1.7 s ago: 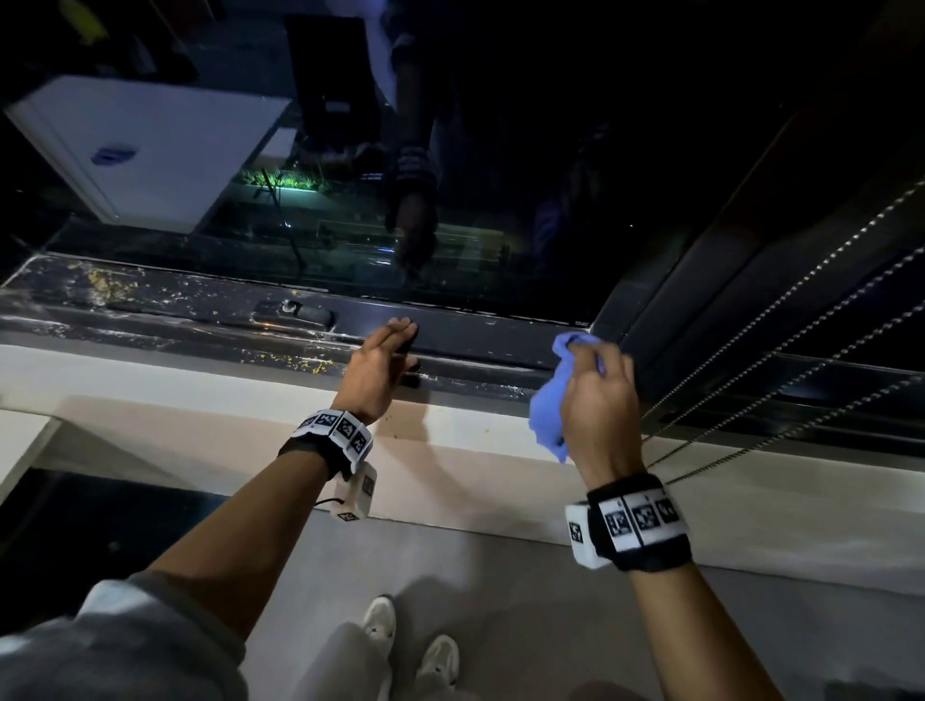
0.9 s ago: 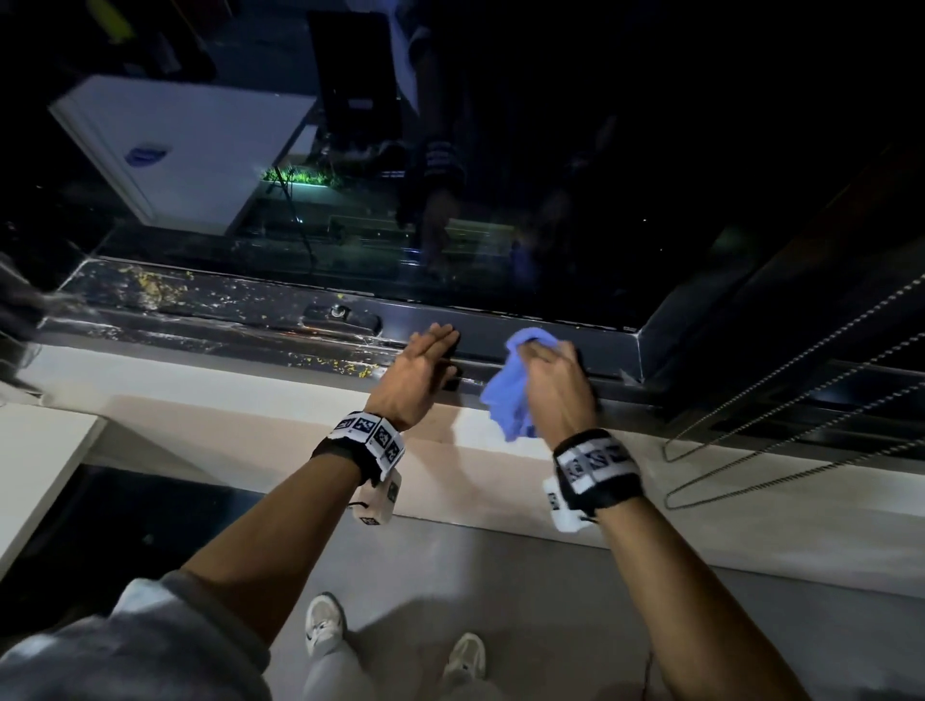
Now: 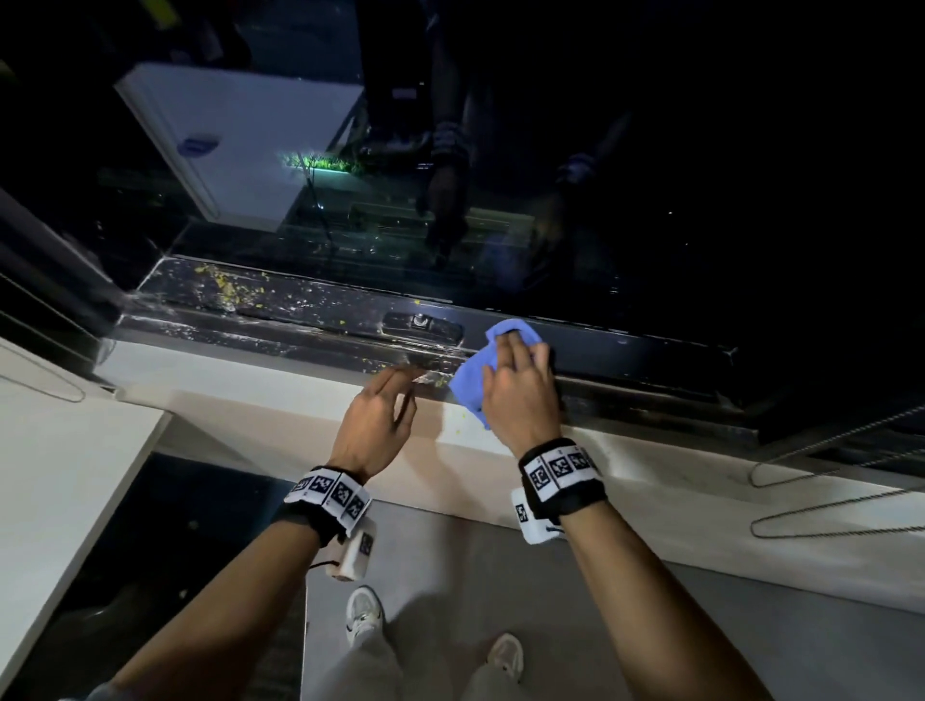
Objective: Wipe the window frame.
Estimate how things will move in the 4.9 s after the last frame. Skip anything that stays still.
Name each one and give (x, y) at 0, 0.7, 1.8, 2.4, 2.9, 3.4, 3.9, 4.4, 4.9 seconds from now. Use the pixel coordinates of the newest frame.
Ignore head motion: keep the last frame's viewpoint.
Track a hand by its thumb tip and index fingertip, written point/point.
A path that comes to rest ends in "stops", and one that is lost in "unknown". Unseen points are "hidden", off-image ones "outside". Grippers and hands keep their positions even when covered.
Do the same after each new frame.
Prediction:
blue cleaning cloth: (483, 369) (362, 361) (360, 323) (418, 349) (408, 331) (467, 279) (460, 320) (402, 298) (433, 305)
left hand: (407, 397)/(422, 375) (293, 356)/(304, 325) (291, 357)/(303, 327) (387, 330)/(392, 317) (377, 329)/(390, 317) (342, 321)/(346, 303) (332, 331)/(340, 319) (335, 329)/(342, 314) (296, 334)/(304, 319)
right hand: (492, 377)/(491, 367) (382, 357)/(376, 336) (382, 323)/(383, 291) (433, 352)/(441, 330) (421, 327)/(431, 308) (490, 281)/(488, 238) (461, 300)/(462, 321) (401, 300)/(405, 303) (434, 313)/(429, 322)

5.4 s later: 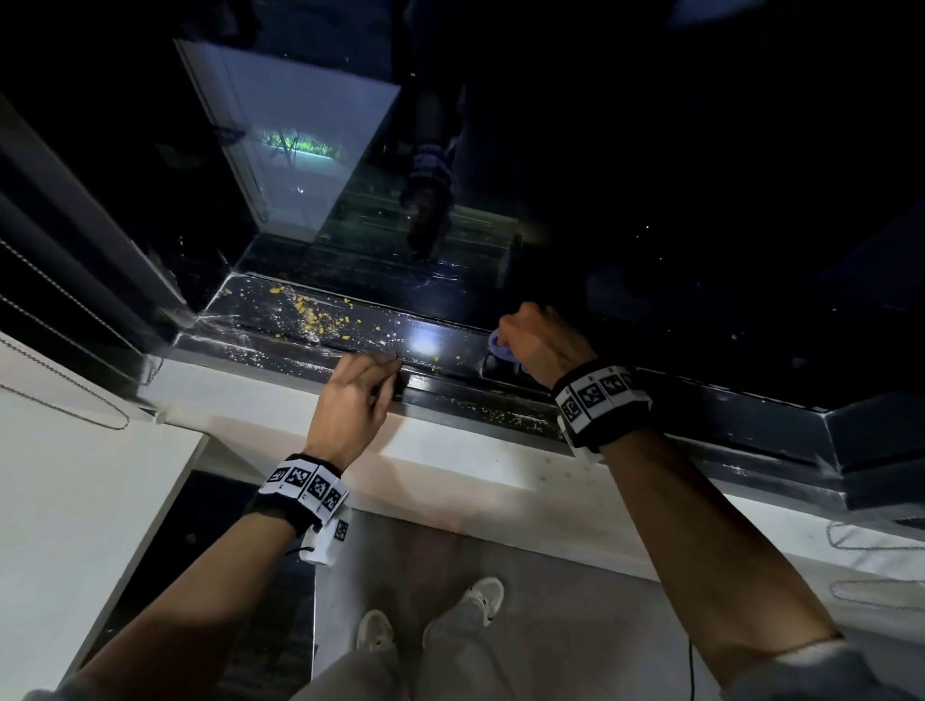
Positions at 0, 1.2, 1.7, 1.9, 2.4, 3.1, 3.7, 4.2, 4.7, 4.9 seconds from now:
blue cleaning cloth: (502, 345) (458, 318) (436, 380) (472, 341) (436, 376) (436, 384) (427, 407) (411, 375) (474, 376) (433, 368)
left hand: (386, 379)/(394, 364) (470, 322)/(468, 309) (445, 383)/(461, 373) (486, 341)/(490, 343) (460, 383)/(467, 377) (453, 382)/(467, 375) (431, 373)/(425, 356) (351, 363)/(365, 354) (240, 337)/(229, 317) (243, 342)/(230, 325)
right hand: (508, 350)/(519, 353) (531, 333)/(524, 322) (505, 363)/(502, 363) (509, 375)/(505, 356) (509, 377)/(505, 361) (507, 369)/(503, 360) (472, 372)/(470, 367) (419, 359)/(436, 330) (437, 356)/(450, 337) (397, 352)/(400, 311)

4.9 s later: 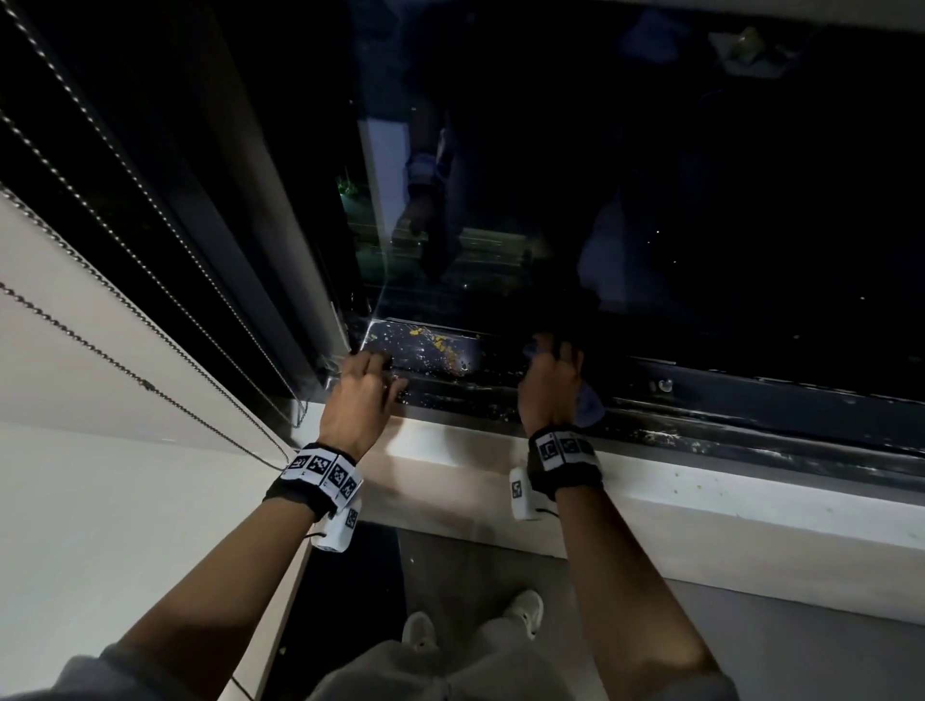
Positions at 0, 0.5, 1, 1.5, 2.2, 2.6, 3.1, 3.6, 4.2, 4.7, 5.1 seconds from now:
blue cleaning cloth: (575, 393) (554, 382) (555, 376) (562, 376) (502, 375) (506, 353) (457, 340) (392, 330) (439, 342) (378, 337) (375, 336)
left hand: (400, 382)/(383, 367) (381, 394)/(385, 363) (376, 400)/(385, 363) (370, 404)/(387, 365) (371, 403)/(388, 366) (370, 406)/(387, 364) (352, 394)/(357, 375) (345, 365)/(327, 352) (345, 397)/(325, 325) (346, 398)/(347, 425) (338, 375)/(351, 418)
right hand: (538, 380)/(537, 343) (529, 379)/(529, 355) (543, 379)/(545, 359) (540, 380)/(546, 363) (466, 369)/(465, 352) (504, 371)/(514, 350) (452, 364)/(466, 336) (395, 345)/(400, 328) (389, 335)/(382, 326) (390, 351)/(374, 328) (392, 350)/(377, 324)

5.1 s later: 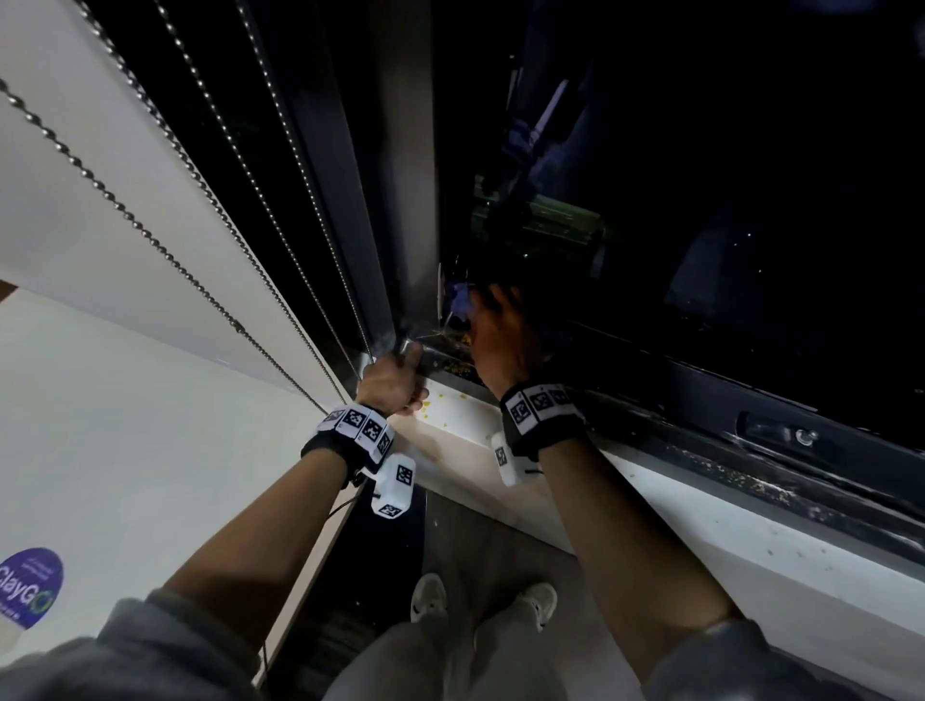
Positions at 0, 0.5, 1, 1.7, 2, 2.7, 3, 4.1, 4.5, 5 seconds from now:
blue cleaning cloth: (468, 306) (466, 321) (447, 369) (515, 401) (497, 341) (530, 364) (550, 369) (633, 392) (598, 383) (706, 409)
left hand: (419, 341)/(422, 388) (421, 345)/(410, 394) (396, 395)/(395, 382) (426, 386)/(418, 367) (429, 382)/(428, 355) (420, 392)/(428, 364) (425, 397)/(428, 363) (452, 382)/(488, 326) (457, 381)/(489, 323) (458, 377)/(490, 323)
right hand: (484, 326)/(473, 294) (481, 348)/(465, 319) (407, 380)/(399, 363) (484, 398)/(479, 376) (515, 351)/(496, 323) (458, 332)/(455, 319) (498, 330)/(495, 312) (609, 385)/(605, 338) (555, 366)/(559, 328) (676, 420)/(695, 382)

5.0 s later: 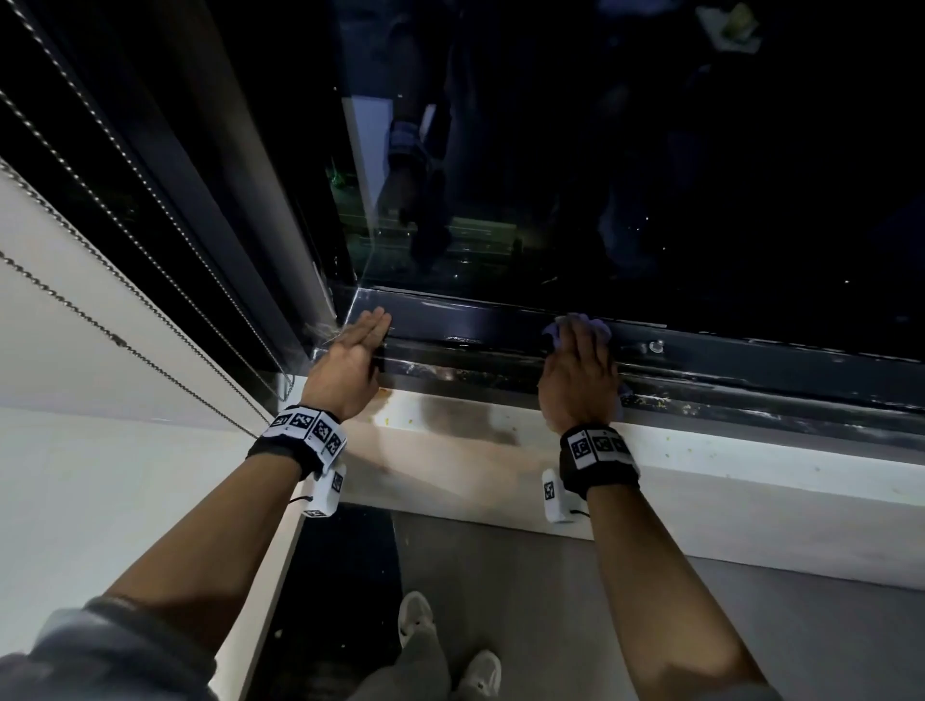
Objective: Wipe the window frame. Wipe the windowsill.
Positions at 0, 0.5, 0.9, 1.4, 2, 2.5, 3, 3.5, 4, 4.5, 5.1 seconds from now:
blue cleaning cloth: (578, 344) (577, 437) (508, 503) (489, 513) (704, 524) (850, 488) outside outside outside (888, 443) outside
left hand: (368, 369)/(385, 314) (392, 392)/(401, 345) (513, 495)/(504, 479) (464, 448)/(496, 468) (656, 523)/(653, 488) (841, 510)/(858, 500) (716, 470)/(720, 465) (693, 488)/(702, 465) (691, 487)/(703, 466) (700, 492)/(715, 458) (751, 393)/(734, 358)
right hand: (557, 358)/(565, 324) (570, 407)/(590, 384) (517, 443)/(539, 449) (502, 532)/(503, 507) (726, 494)/(750, 492) (874, 470)/(851, 462) outside outside (910, 472)/outside (874, 462)/(900, 440) (920, 463)/outside

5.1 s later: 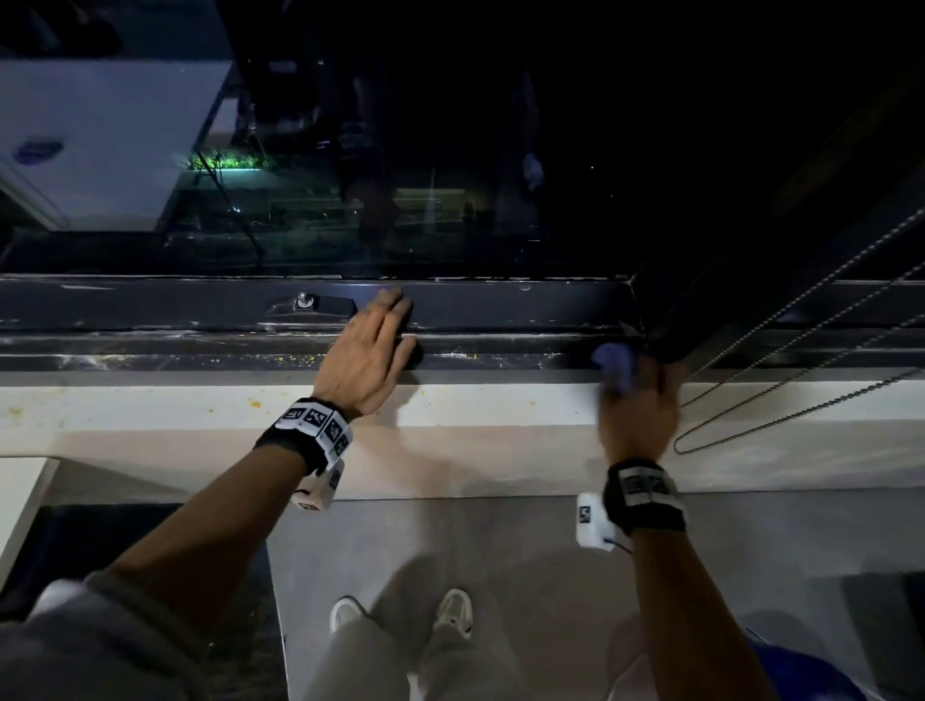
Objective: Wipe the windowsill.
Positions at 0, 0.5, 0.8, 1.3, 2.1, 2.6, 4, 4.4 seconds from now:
blue cleaning cloth: (617, 366) (629, 363) (577, 367) (541, 366) (575, 361) (655, 361) (438, 361) (455, 345)
left hand: (408, 336)/(402, 301) (414, 341)/(404, 297) (416, 341)/(405, 299) (417, 340)/(405, 298) (417, 340)/(404, 298) (417, 340)/(405, 297) (349, 311)/(328, 301) (350, 311)/(327, 302)
right hand: (609, 382)/(634, 361) (615, 378)/(644, 359) (565, 389)/(590, 364) (542, 378)/(555, 370) (573, 369)/(590, 365) (654, 369)/(673, 362) (432, 384)/(445, 361) (449, 368)/(454, 336)

